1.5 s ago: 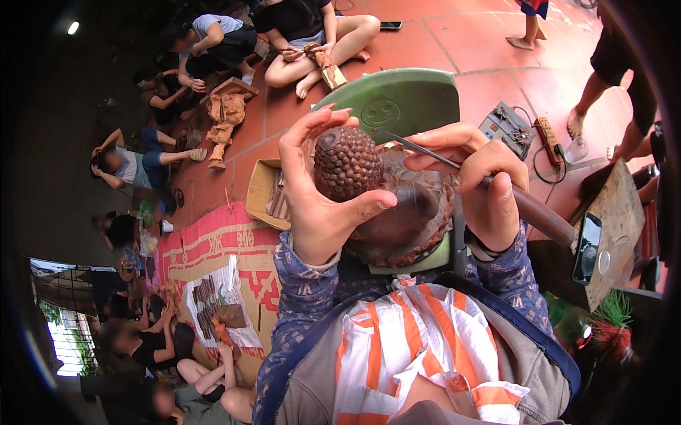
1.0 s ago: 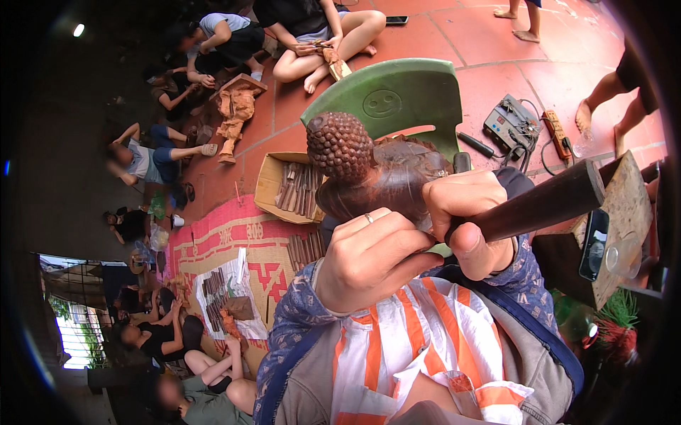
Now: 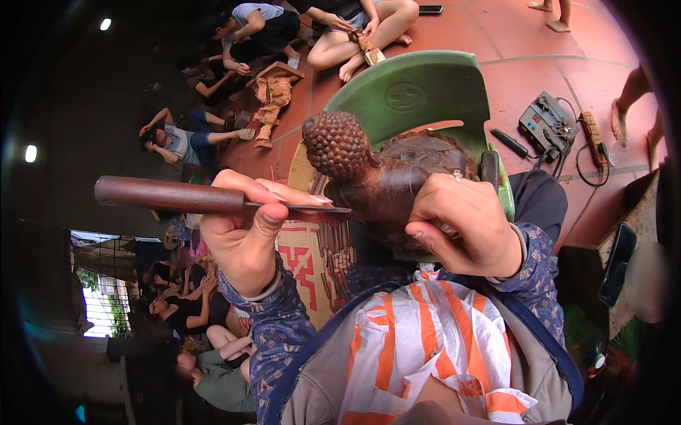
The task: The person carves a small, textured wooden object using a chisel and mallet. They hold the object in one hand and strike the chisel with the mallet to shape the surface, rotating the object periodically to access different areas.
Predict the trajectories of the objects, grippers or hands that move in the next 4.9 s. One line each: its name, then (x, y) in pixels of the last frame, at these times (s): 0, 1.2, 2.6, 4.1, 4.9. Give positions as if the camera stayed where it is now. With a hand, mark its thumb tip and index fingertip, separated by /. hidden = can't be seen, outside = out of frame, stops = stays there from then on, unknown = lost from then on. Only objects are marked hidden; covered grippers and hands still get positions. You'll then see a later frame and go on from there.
wooden-handled carving chisel: (218, 201) (237, 79) (220, 91) (205, 118) (283, 168)
left hand: (282, 209)/(268, 194) (296, 109)/(276, 96) (300, 140)/(275, 118) (301, 137)/(282, 124) (312, 253)/(305, 227)
right hand: (406, 230)/(424, 222) (378, 222)/(373, 141) (375, 217)/(370, 141) unknown

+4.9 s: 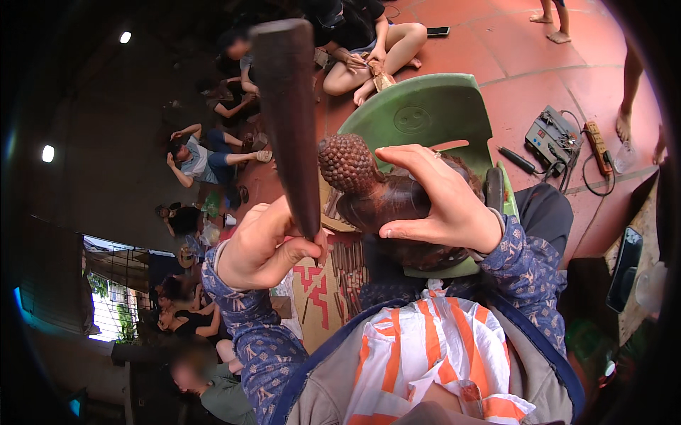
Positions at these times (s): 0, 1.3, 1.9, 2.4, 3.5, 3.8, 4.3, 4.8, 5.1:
dark wooden Buddha statue: (392, 198) (375, 196) (378, 198) (376, 199) (377, 199) (375, 202) (387, 203) stops
wooden-handled carving chisel: (301, 181) (434, 220) (444, 211) (436, 215) (395, 268) (417, 237) (468, 168) (458, 155) (460, 165)
left hand: (325, 256)/(319, 233) (389, 191)/(362, 112) (390, 184)/(363, 127) (391, 196)/(359, 130) (385, 195)/(366, 129) (377, 213)/(367, 126) (406, 195)/(363, 123) stops
right hand: (387, 235)/(386, 156) (417, 238)/(412, 221) (413, 232)/(419, 217) (401, 255)/(417, 211) (359, 265)/(382, 239) (394, 281)/(401, 221) (419, 162)/(431, 162) (409, 152)/(421, 152) (405, 158)/(419, 159)

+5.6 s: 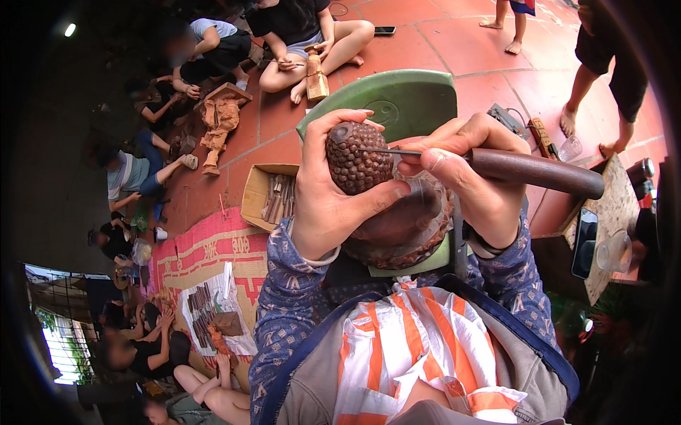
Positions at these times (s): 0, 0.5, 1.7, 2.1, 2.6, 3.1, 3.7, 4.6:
wooden-handled carving chisel: (486, 163) (479, 213) (475, 212) (485, 188) (442, 243) (482, 172) (462, 228) (454, 238)
left hand: (408, 189)/(357, 112) (409, 193)/(361, 111) (418, 191)/(364, 109) (419, 204)/(365, 111) stops
right hand: (429, 157)/(443, 160) (418, 190)/(435, 181) (402, 181)/(429, 184) (426, 176)/(446, 177) (397, 205)/(419, 194) (421, 166)/(439, 166) (394, 197)/(423, 195) (389, 205)/(415, 197)

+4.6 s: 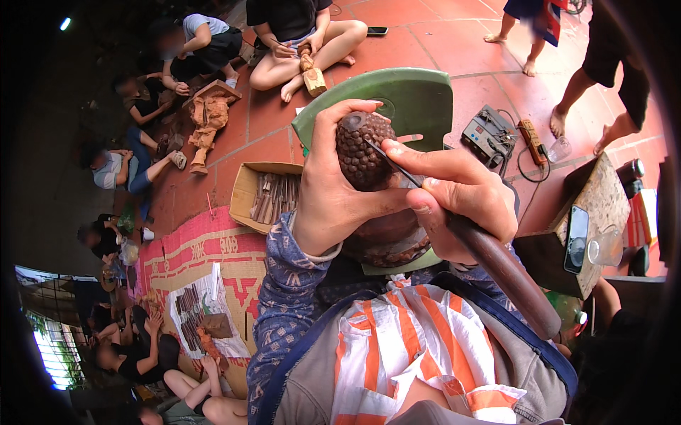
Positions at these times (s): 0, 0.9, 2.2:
wooden-handled carving chisel: (463, 228) (487, 181) (479, 163)
right hand: (398, 197)/(424, 188) (425, 169)/(449, 160) (421, 161)/(440, 150)

